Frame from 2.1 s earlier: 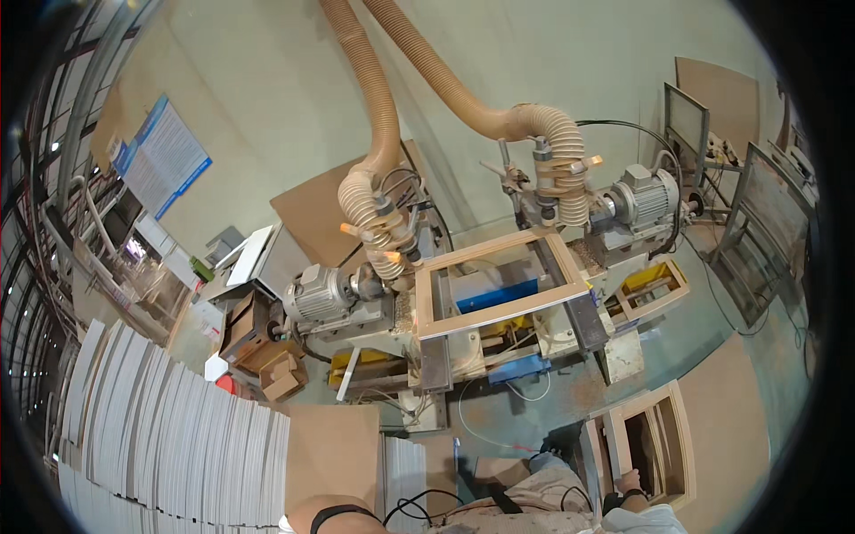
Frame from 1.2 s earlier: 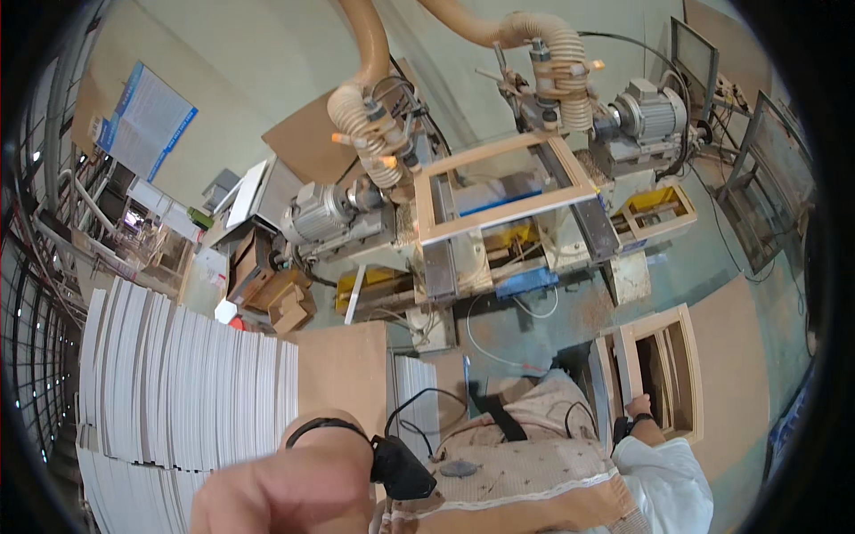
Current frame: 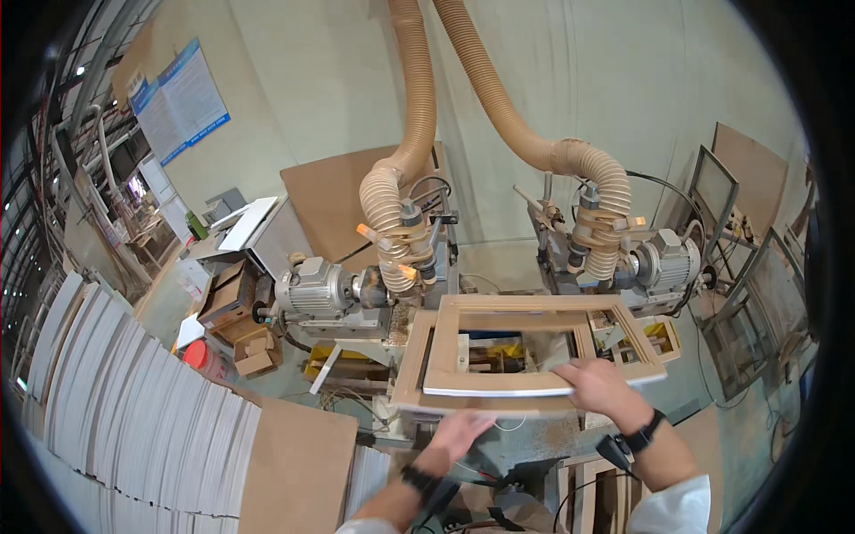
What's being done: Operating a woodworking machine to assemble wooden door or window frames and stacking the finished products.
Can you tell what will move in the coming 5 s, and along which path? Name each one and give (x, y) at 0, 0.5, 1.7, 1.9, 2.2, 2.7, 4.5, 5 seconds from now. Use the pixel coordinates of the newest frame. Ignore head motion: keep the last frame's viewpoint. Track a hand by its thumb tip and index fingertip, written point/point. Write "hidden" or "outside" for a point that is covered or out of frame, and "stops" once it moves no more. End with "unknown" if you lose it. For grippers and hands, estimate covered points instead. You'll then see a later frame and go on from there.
wooden frame: (492, 363) (306, 462) (69, 331) (67, 331) (67, 345) (66, 343) (55, 345) hidden
wooden frame: (537, 344) (510, 318) stops
wooden frame: hidden hidden hidden hidden hidden hidden (586, 500) (622, 502)
left hand: (474, 414)/(482, 400) (307, 532)/(308, 518) (55, 349)/(56, 363) (76, 335)/(69, 332) (90, 344)/(79, 336) (79, 336)/(69, 333) (76, 362)/(58, 355) (485, 372)/(491, 374)
right hand: (573, 388)/(561, 373) (531, 349)/(528, 344) (612, 503)/(622, 497) (604, 497)/(611, 492) (603, 483)/(607, 480) (597, 511)/(599, 512) (580, 531)/(597, 520) (615, 530)/(624, 523)

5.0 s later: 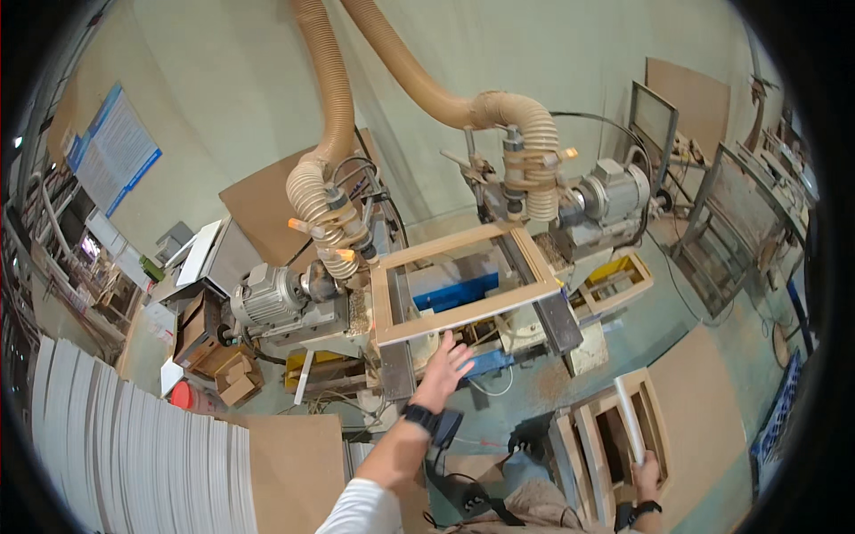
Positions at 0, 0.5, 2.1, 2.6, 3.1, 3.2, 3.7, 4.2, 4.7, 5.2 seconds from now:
wooden frame: (461, 283) (434, 402) hidden hidden hidden hidden hidden hidden hidden hidden
wooden frame: (631, 438) (485, 309) (464, 285) (464, 285) (445, 374) (415, 419) (208, 449) hidden (39, 414) (39, 414)
wooden frame: hidden hidden (596, 452) (643, 414) (490, 301) (464, 298) (458, 284) stops
left hand: (444, 340)/(453, 342) (411, 453)/(418, 445) (88, 414)/(92, 412) (451, 331)/(465, 342) (438, 425)/(443, 422) (400, 469)/(405, 465) (236, 520)/(240, 517) unknown
right hand: (634, 466)/(640, 458) (532, 344)/(525, 339) (598, 449)/(626, 433) (647, 448)/(650, 445) (526, 336)/(519, 329) (496, 330)/(493, 325) (485, 306)/(477, 299) (513, 345)/(510, 316) (582, 410)/(591, 391) (634, 455)/(641, 450)

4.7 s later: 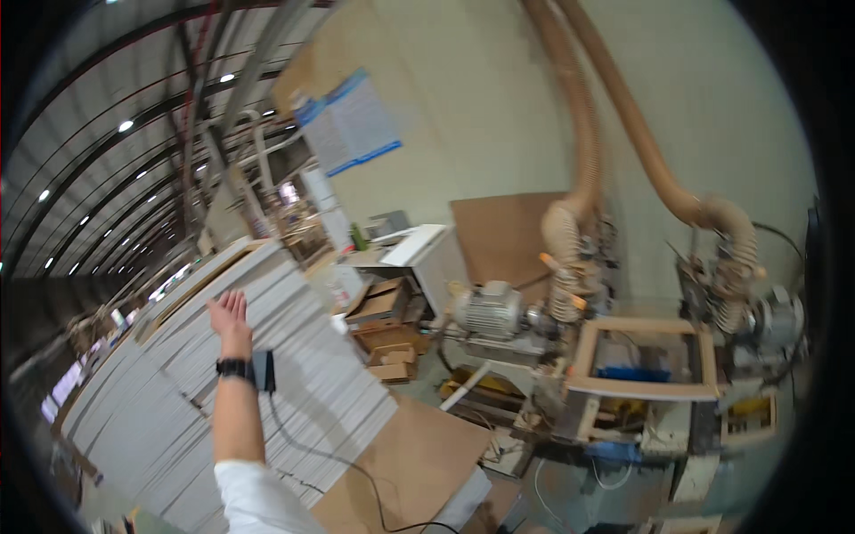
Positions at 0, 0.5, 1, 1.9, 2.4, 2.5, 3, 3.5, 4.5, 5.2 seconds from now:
wooden frame: (644, 358) (644, 358) (595, 446) (251, 269) (194, 285) (194, 285) (194, 285) (194, 285) (194, 285) hidden
wooden frame: hidden outside (660, 386) (638, 357) (642, 358) (642, 358) (642, 358) (593, 448) (237, 260) hidden
wooden frame: hidden hidden hidden hidden hidden hidden outside (664, 398) (643, 359) (641, 366)
left hand: (206, 302)/(228, 296) (624, 396)/(626, 406) (562, 484)/(569, 476) (244, 316)/(248, 308) (187, 293)/(205, 299) (256, 297)/(273, 312) (625, 391)/(628, 401) (551, 482)/(560, 476) (231, 311)/(233, 302) (228, 275)/(233, 274)

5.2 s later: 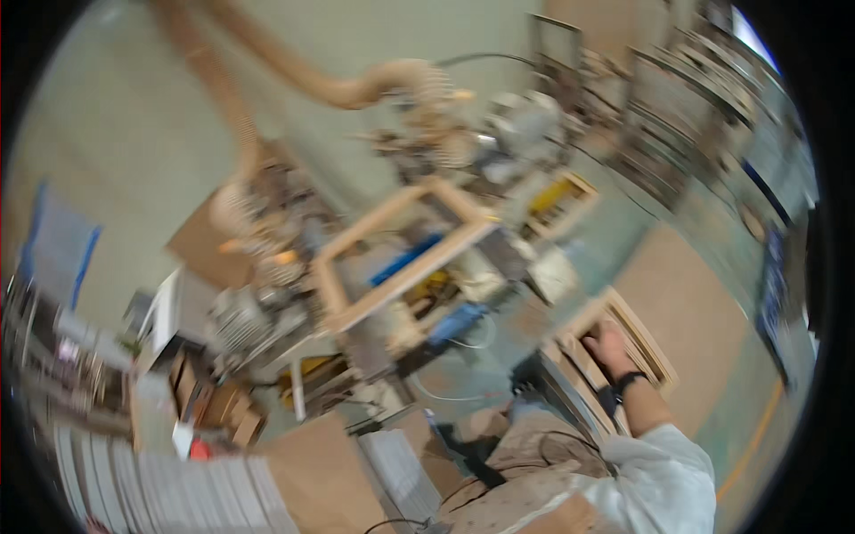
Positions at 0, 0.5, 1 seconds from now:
wooden frame: (403, 252) (403, 252) (413, 310)
wooden frame: (594, 367) (602, 352) (443, 236)
left hand: (82, 487)/(83, 481) (403, 302)/(421, 304) (426, 358)/(425, 350)
right hand: (587, 344)/(598, 321) (616, 371)/(621, 361) (506, 259)/(489, 253)

